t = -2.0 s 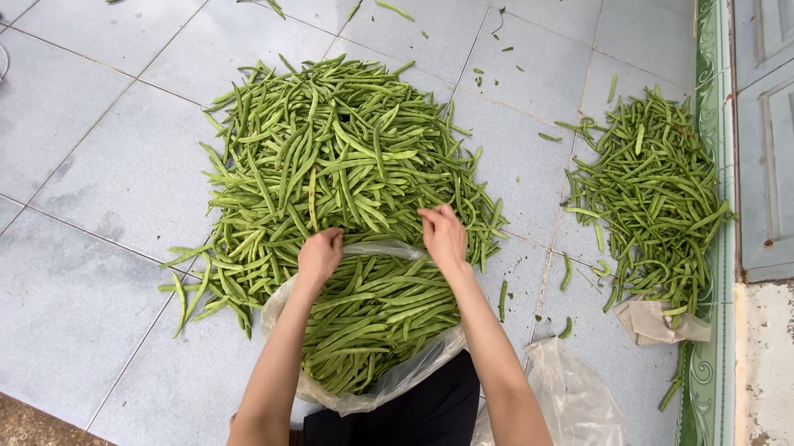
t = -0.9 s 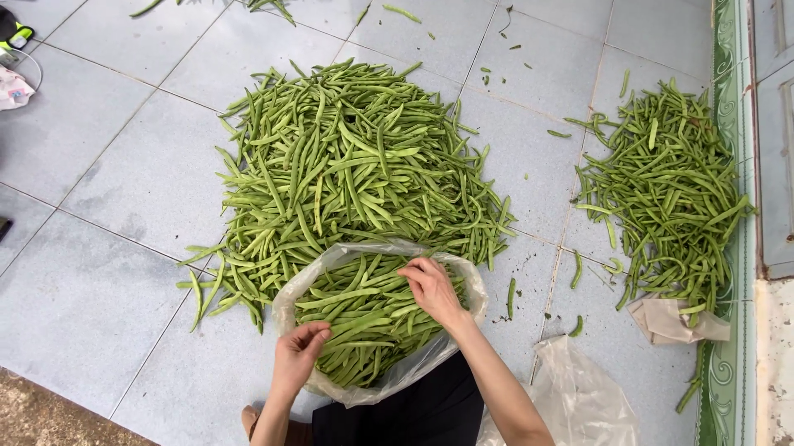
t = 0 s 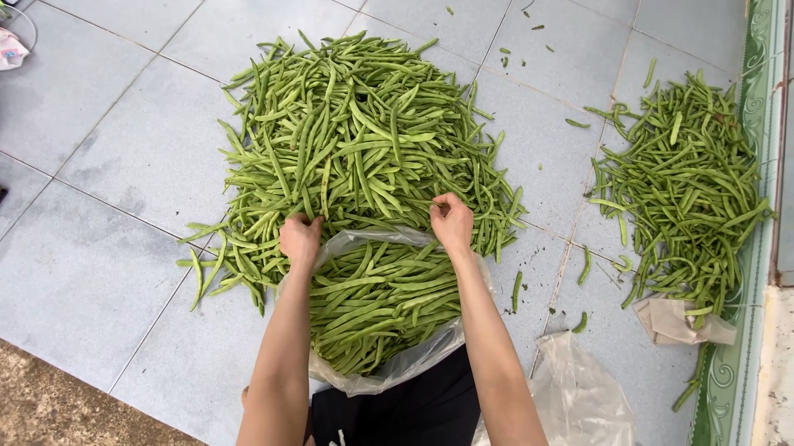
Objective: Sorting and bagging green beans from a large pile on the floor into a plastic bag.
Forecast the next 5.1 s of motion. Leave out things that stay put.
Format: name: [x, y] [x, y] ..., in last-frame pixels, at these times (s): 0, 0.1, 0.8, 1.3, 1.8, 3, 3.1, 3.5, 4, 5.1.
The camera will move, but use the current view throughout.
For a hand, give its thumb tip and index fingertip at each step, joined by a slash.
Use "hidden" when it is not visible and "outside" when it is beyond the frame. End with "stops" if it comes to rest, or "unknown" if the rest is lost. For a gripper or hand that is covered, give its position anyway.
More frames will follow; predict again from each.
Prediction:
pale green bean: hidden hidden hidden hidden hidden [387, 203] [403, 211] [430, 278] hidden hidden
green bean: hidden hidden hidden hidden hidden [331, 188] [330, 194] [358, 297] hidden hidden
left hand: [320, 221]/[312, 227] [315, 220]/[312, 226] [349, 325]/[353, 319] [322, 268]/[321, 270] [315, 269]/[318, 265] [359, 206]/[359, 205] [344, 217]/[345, 214] [330, 312]/[334, 307] [358, 242]/[356, 244] [341, 302]/[345, 295]
right hand: [436, 210]/[435, 204] [448, 210]/[449, 205] [446, 286]/[446, 285] [455, 253]/[451, 244] [466, 244]/[459, 243] [407, 217]/[407, 210] [431, 220]/[427, 213] [464, 269]/[456, 266] [399, 228]/[402, 220] [459, 286]/[450, 279]

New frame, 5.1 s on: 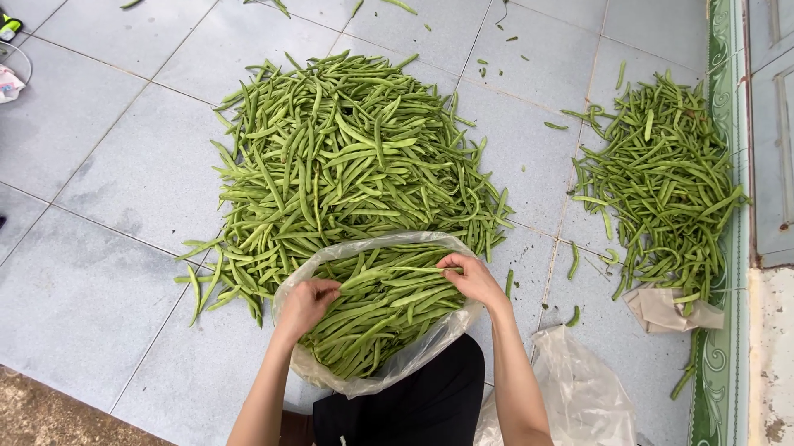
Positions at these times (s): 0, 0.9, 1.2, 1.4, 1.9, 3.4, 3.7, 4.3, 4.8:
long green bean: hidden [318, 186] [316, 190] [336, 230] hidden hidden hidden hidden hidden
slender green bean: hidden [383, 201] [399, 221] [420, 231] hidden hidden hidden hidden hidden
left hand: [334, 295]/[338, 289] [338, 216]/[333, 211] [320, 223]/[319, 225] [301, 257]/[300, 262] [314, 286]/[310, 287] [327, 301]/[322, 299] [314, 231]/[311, 233] [305, 232]/[304, 234] [336, 309]/[341, 289]
right hand: [448, 275]/[439, 269] [396, 220]/[393, 215] [430, 236]/[425, 228] [461, 248]/[456, 240] [431, 242]/[427, 237] [454, 271]/[454, 266] [404, 231]/[403, 224] [428, 222]/[424, 217] [459, 263]/[453, 256]

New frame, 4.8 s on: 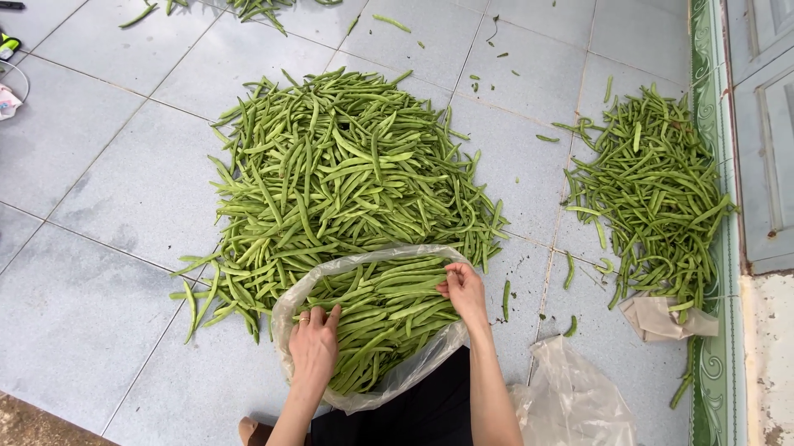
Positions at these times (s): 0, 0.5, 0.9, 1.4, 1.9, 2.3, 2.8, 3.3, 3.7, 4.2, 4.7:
pale green bean: hidden hidden hidden hidden [432, 227] [412, 288] stops
long green bean: hidden hidden hidden [269, 201] [270, 194] [354, 301] hidden hidden hidden hidden hidden
curved green bean: hidden hidden hidden hidden hidden hidden hidden hidden [416, 206] [423, 255] hidden
left hand: [329, 324]/[334, 303] [362, 299]/[352, 284] [365, 307]/[356, 295] [313, 227]/[304, 230] [291, 225]/[285, 218] [333, 305]/[343, 292] [365, 297]/[353, 283] [316, 251]/[317, 247] [299, 227]/[295, 220] [278, 281]/[281, 278] [312, 281]/[312, 279]
right hand: [452, 274]/[446, 267] [394, 280]/[391, 268] [394, 296]/[394, 281] [419, 231]/[424, 227] [461, 237]/[460, 233] [439, 277]/[435, 275] [385, 282]/[388, 273] [429, 234]/[425, 232] [417, 220]/[422, 219] [445, 269]/[440, 263] [420, 247]/[415, 242]

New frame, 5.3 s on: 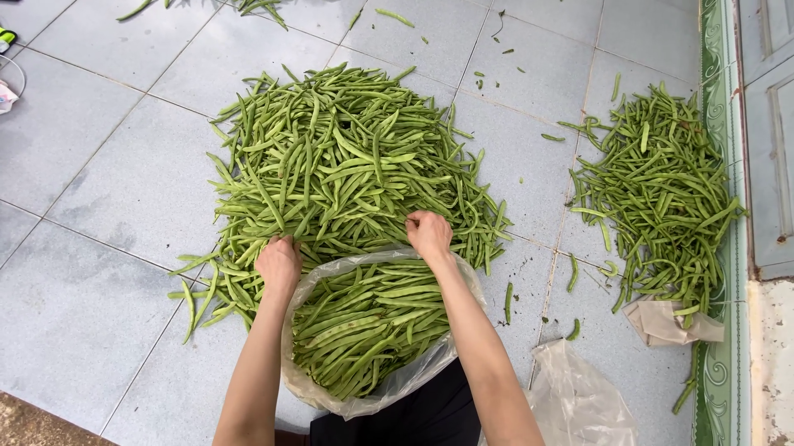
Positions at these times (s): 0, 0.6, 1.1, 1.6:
flat green bean: [395, 217] [436, 251] [411, 288] [411, 288]
left hand: [298, 247]/[293, 245] [323, 316]/[321, 302] [329, 313]/[326, 306] [294, 242]/[300, 235]
right hand: [410, 223]/[408, 219] [481, 248]/[474, 246] [439, 260]/[442, 259] [423, 225]/[424, 223]

